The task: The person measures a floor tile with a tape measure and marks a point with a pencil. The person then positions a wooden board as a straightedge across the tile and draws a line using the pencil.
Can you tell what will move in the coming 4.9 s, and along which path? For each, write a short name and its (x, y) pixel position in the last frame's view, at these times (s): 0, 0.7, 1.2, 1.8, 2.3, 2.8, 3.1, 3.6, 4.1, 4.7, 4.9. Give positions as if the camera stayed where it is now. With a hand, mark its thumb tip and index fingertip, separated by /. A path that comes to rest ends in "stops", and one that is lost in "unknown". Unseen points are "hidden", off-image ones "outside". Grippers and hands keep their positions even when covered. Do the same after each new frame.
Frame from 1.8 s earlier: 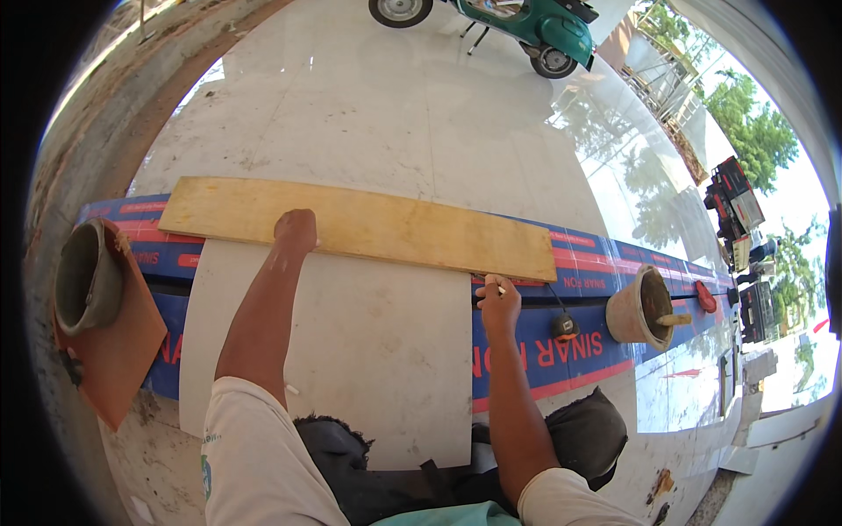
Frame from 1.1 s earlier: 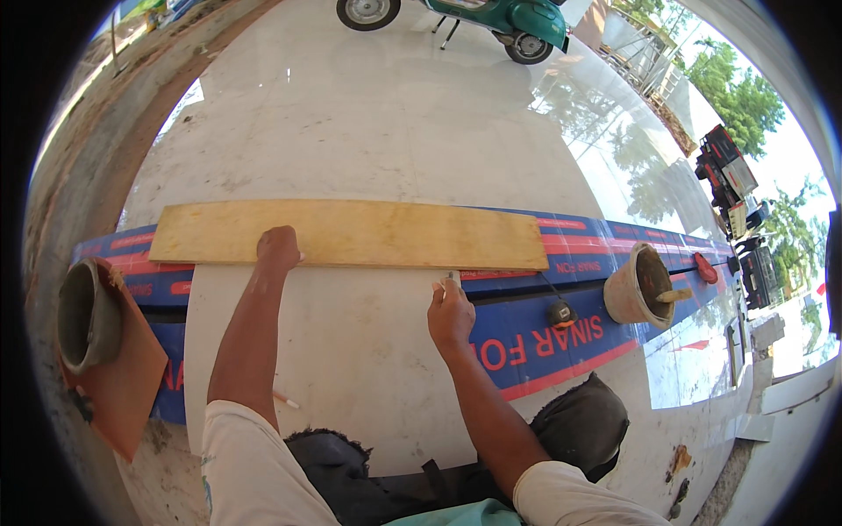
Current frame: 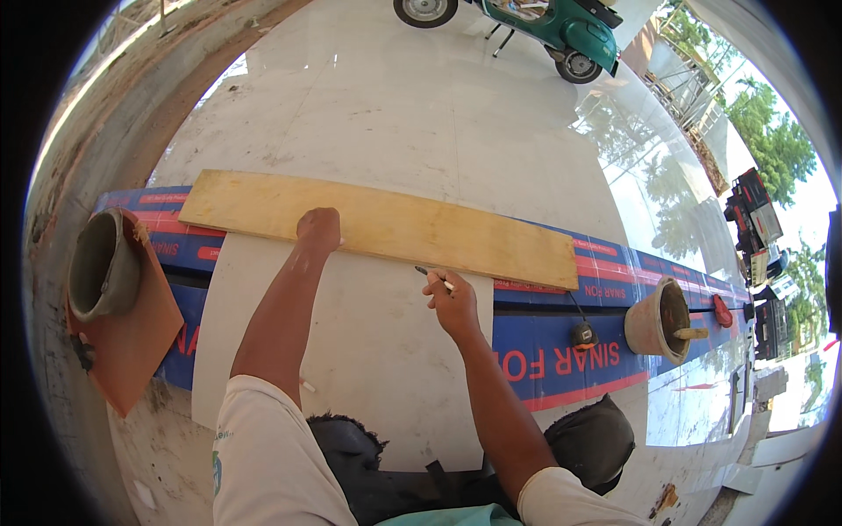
dark scribing pen with white end: (435, 279) (511, 283) (509, 239) (507, 255) (393, 283) (406, 276) (402, 272) (367, 266) (319, 259) (265, 251) (259, 250)
left hand: (338, 243)/(327, 231) (331, 242)/(320, 230) (346, 226)/(331, 222) (504, 240)/(512, 261) (391, 289)/(386, 298) (406, 282)/(396, 290) (399, 278)/(388, 286) (365, 274)/(353, 281) (313, 268)/(306, 280) (261, 256)/(257, 270) (253, 255)/(249, 266)
right hand: (431, 276)/(428, 279) (506, 277)/(500, 282) (510, 231)/(501, 239) (511, 310)/(525, 257) (538, 335)/(543, 286) (547, 341)/(549, 292) (544, 340)/(545, 290) (523, 335)/(525, 289) (490, 329)/(492, 282) (471, 326)/(472, 282) (468, 325)/(471, 281)

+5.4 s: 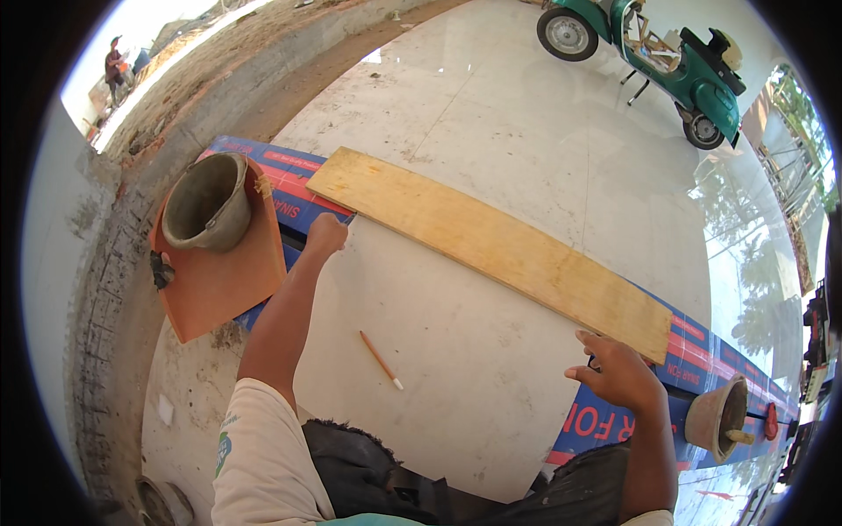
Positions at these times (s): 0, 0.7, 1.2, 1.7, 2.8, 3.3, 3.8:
dark scribing pen with white end: (347, 225) (358, 224) (402, 248) (460, 273) (561, 328) (578, 328) (573, 321)
left hand: (342, 226)/(341, 238) (357, 237)/(357, 244) (402, 261)/(402, 263) (456, 283)/(454, 291) (557, 333)/(544, 332) (574, 334)/(565, 329) (564, 324)/(557, 324)
right hand: (571, 374)/(584, 335) (585, 380)/(598, 342) (609, 404)/(617, 363) (633, 425)/(640, 382) (642, 439)/(652, 390) (649, 433)/(656, 392) (647, 431)/(653, 388)

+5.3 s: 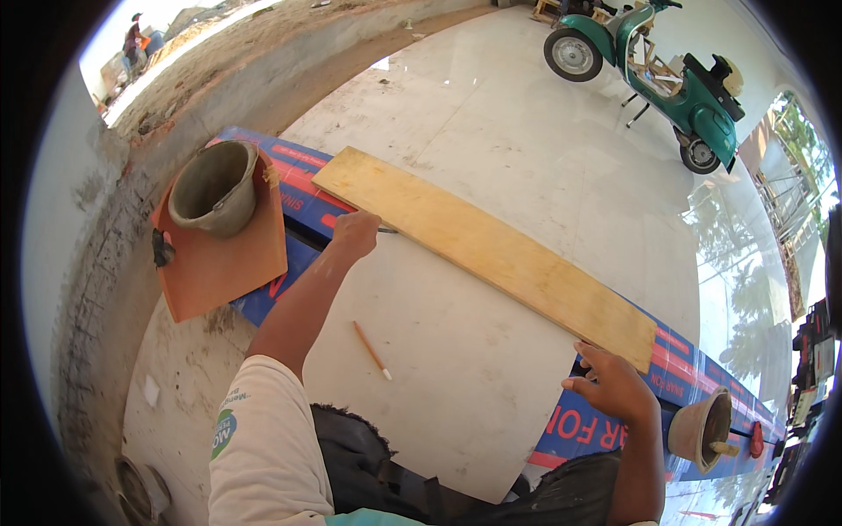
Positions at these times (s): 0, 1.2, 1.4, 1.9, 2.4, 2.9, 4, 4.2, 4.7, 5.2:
long wooden board: (489, 250) (489, 250) (489, 250) (489, 250) (489, 250) (489, 250) (489, 250) (489, 250) (497, 256) (529, 264)
dark scribing pen with white end: (383, 230) (384, 241) (387, 310) (362, 342) (389, 345) (598, 403) (599, 440) stops
orange pencil with white end: (371, 350) (371, 350) (371, 350) (366, 356) (368, 365) (586, 425) (608, 444) stops
left hand: (364, 232)/(368, 231) (373, 252)/(368, 248) (371, 313)/(372, 300) (342, 343)/(347, 327) (368, 352)/(369, 343) (593, 418)/(587, 411) (525, 322)/(508, 319) (505, 302)/(492, 307) (512, 291)/(502, 299) (525, 285)/(519, 287)
right hand: (568, 385)/(582, 349) (559, 389)/(575, 349) (548, 394)/(561, 356) (535, 426)/(550, 406) (586, 441)/(598, 420) (661, 394)/(675, 372) (640, 348)/(643, 353) (642, 346)/(642, 357) (657, 336)/(651, 348) (683, 354)/(667, 366)

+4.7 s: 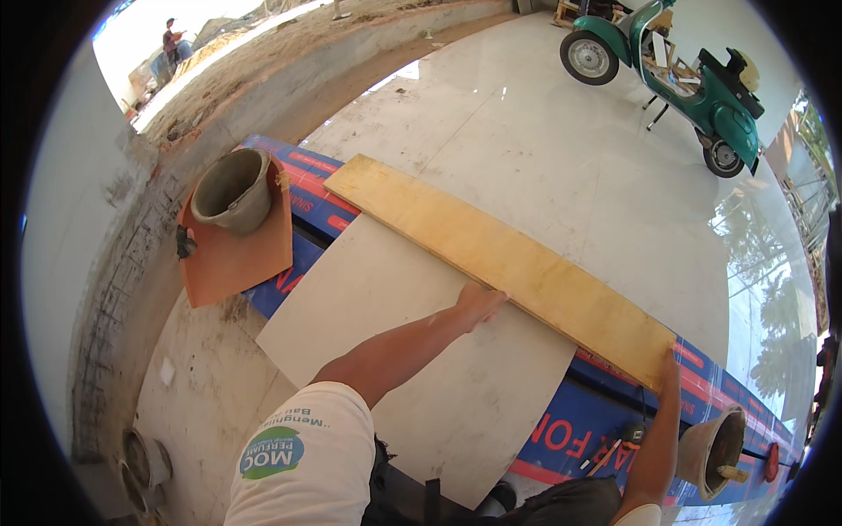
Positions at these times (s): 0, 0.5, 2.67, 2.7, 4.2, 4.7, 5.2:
long wooden board: (507, 262) (537, 270) (683, 396) stops
large white floor tile: (424, 348) (424, 348) (424, 348) (424, 348) (431, 369) (479, 178) (499, 132)
left hand: (506, 293)/(495, 300) (517, 285)/(511, 288) (340, 282)/(324, 279) (323, 295)/(306, 291) (204, 369)/(199, 388) (212, 64)/(215, 92) (273, 24)/(262, 42)
right hand: (669, 346)/(662, 360) (693, 367)/(676, 379) (640, 518)/(635, 524) (647, 500)/(640, 506) (614, 503)/outside (765, 219)/(760, 276) (757, 127)/(755, 183)

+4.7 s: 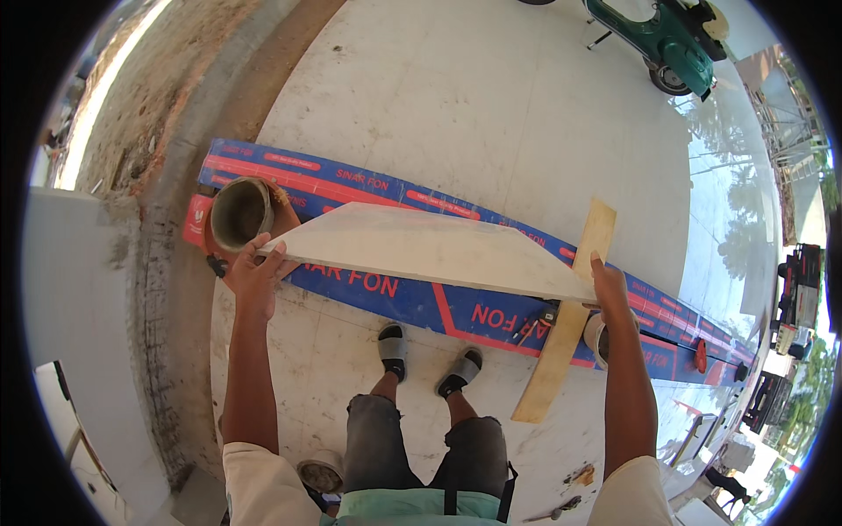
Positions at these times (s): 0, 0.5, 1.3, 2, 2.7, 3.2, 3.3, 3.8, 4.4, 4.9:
large white floor tile: (428, 247) (434, 215) (436, 205) (448, 199) (447, 200) (447, 196) (451, 199) (433, 193) (444, 200) (465, 197)
left hand: (280, 245)/(269, 235) (281, 183)/(274, 187) (305, 171)/(288, 179) (284, 317)/(275, 308) (248, 408)/(260, 411) (230, 398)/(242, 402) (229, 394)/(240, 400) (167, 200)/(173, 208) (212, 60)/(208, 72) (363, 5)/(358, 13)
right hand: (594, 253)/(587, 276) (618, 194)/(607, 220) (548, 184)/(561, 179) (374, 204)/(390, 168) (388, 175)/(411, 164) (400, 147)/(431, 162) (410, 152)/(451, 153) (414, 202)/(472, 200) (375, 235)/(385, 258) (370, 208)/(368, 225)

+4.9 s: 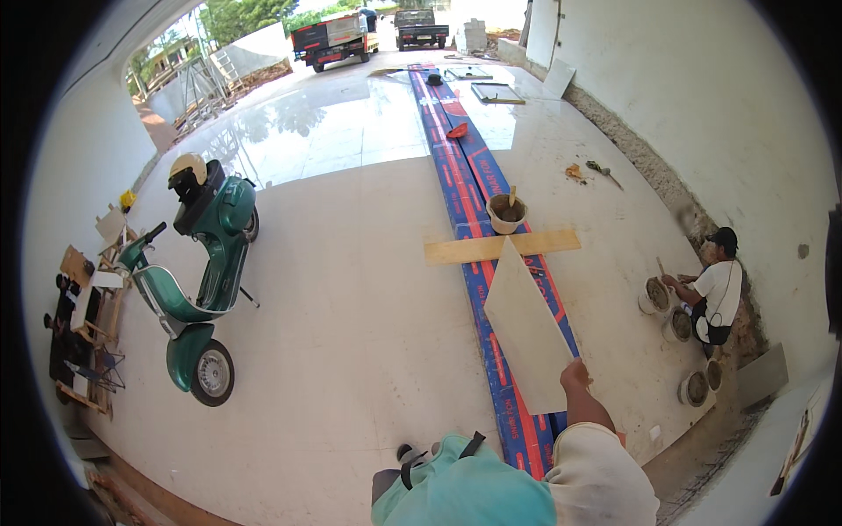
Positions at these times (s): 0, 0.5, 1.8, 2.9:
large white floor tile: (529, 329) (532, 332) (549, 304) (501, 354)
left hand: (391, 495)/(395, 498) (319, 382)/(317, 386) (543, 241)/(532, 250) (475, 287)/(467, 289)
right hand: (569, 364)/(574, 362) (558, 369)/(561, 374) (599, 369)/(602, 373) (548, 442)/(551, 449)

